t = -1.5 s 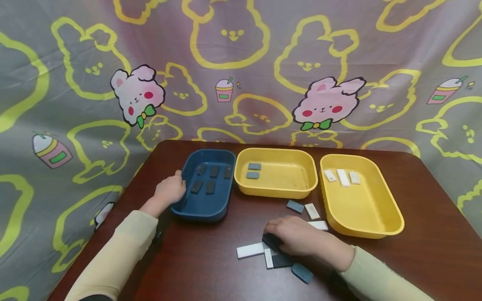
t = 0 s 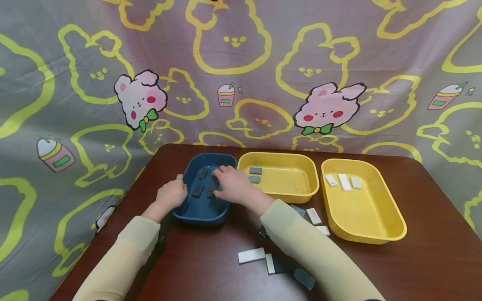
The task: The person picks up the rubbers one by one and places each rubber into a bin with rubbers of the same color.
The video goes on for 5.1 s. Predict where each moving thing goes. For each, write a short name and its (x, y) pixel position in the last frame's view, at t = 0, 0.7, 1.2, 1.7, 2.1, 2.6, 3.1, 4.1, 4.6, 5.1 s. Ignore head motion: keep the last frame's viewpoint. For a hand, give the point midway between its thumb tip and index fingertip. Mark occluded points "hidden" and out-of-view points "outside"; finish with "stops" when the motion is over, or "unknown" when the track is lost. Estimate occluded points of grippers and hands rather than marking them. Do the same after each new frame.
gray rubber with dark spot: (288, 225) (288, 225) (288, 225) (288, 225) (288, 225) (288, 225) (284, 227) (278, 230) (277, 227) (286, 200)
left hand: (181, 180) (181, 181) (182, 181) (182, 181) (182, 181) (182, 181) (182, 181) (181, 181) (182, 181) (189, 168)
right hand: (213, 184) (222, 190) (222, 191) (221, 191) (220, 182) (256, 184) (277, 224) (280, 230) (278, 226) (287, 202)

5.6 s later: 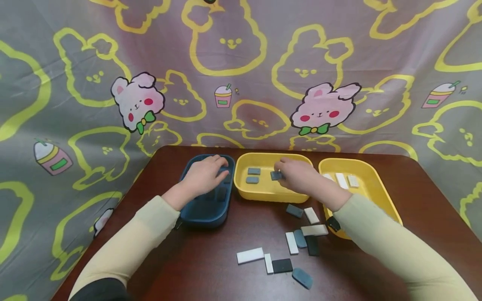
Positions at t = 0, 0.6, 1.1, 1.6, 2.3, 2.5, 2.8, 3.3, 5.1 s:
gray rubber with dark spot: (276, 176) (256, 178) (249, 187) stops
gray rectangular rubber: (294, 211) (294, 211) (294, 211) (294, 211) (294, 211) (294, 211) (293, 210) (290, 210) (283, 212)
left hand: (227, 171) (239, 191) stops
right hand: (278, 179) (256, 183) (253, 190) (256, 188) (279, 195) (282, 210) (287, 221) (292, 222) (285, 214)

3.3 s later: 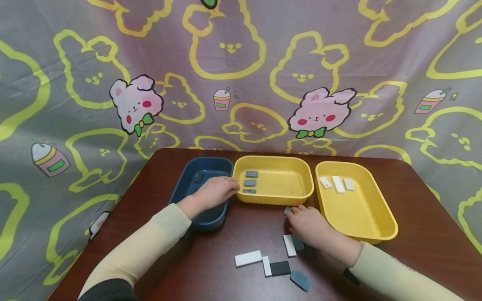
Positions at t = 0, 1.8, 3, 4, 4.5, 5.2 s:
gray rectangular rubber: (288, 212) (281, 214) (266, 171) (267, 176) stops
right hand: (290, 224) (283, 216) (269, 171) (272, 173) (270, 178) (284, 233)

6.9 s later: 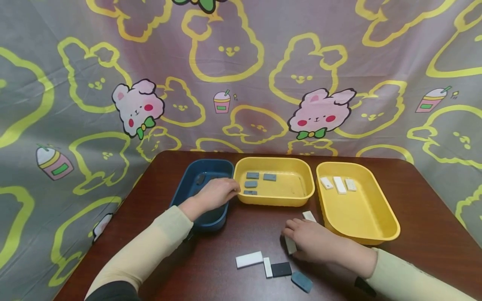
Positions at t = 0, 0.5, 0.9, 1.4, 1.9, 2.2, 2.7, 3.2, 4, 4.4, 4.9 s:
long white rubber: (290, 244) (302, 222) (320, 198) (336, 189) (335, 200) stops
left hand: (239, 193) (239, 193) (250, 194) (278, 202) (298, 207) (300, 210) (293, 211) (268, 205) (239, 194) stops
right hand: (288, 246) (299, 223) (318, 202) (334, 193) (333, 203) (331, 203) (329, 195) (305, 218) (296, 242) (293, 243) (289, 244)

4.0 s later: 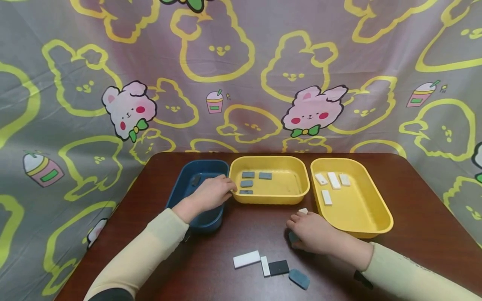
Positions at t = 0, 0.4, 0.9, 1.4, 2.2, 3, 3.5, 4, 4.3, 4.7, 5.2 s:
gray rounded rubber: (293, 238) (291, 240) (286, 240) (285, 240) (283, 213) (265, 175) (260, 180) (260, 184) stops
right hand: (292, 240) (289, 241) (285, 242) (285, 244) (282, 216) (266, 177) (262, 180) (262, 182) (262, 180) (267, 178) (281, 225)

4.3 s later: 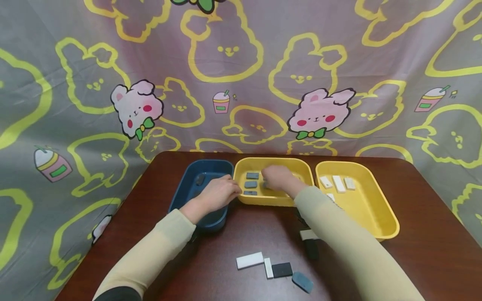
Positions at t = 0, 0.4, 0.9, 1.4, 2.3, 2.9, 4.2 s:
gray rubber with tapered end: (302, 282) (302, 282) (302, 282) (302, 282) (299, 276) (298, 251) (266, 189)
right hand: (267, 182) (272, 179) (286, 227) (295, 267) (299, 280) (296, 254) (267, 192)

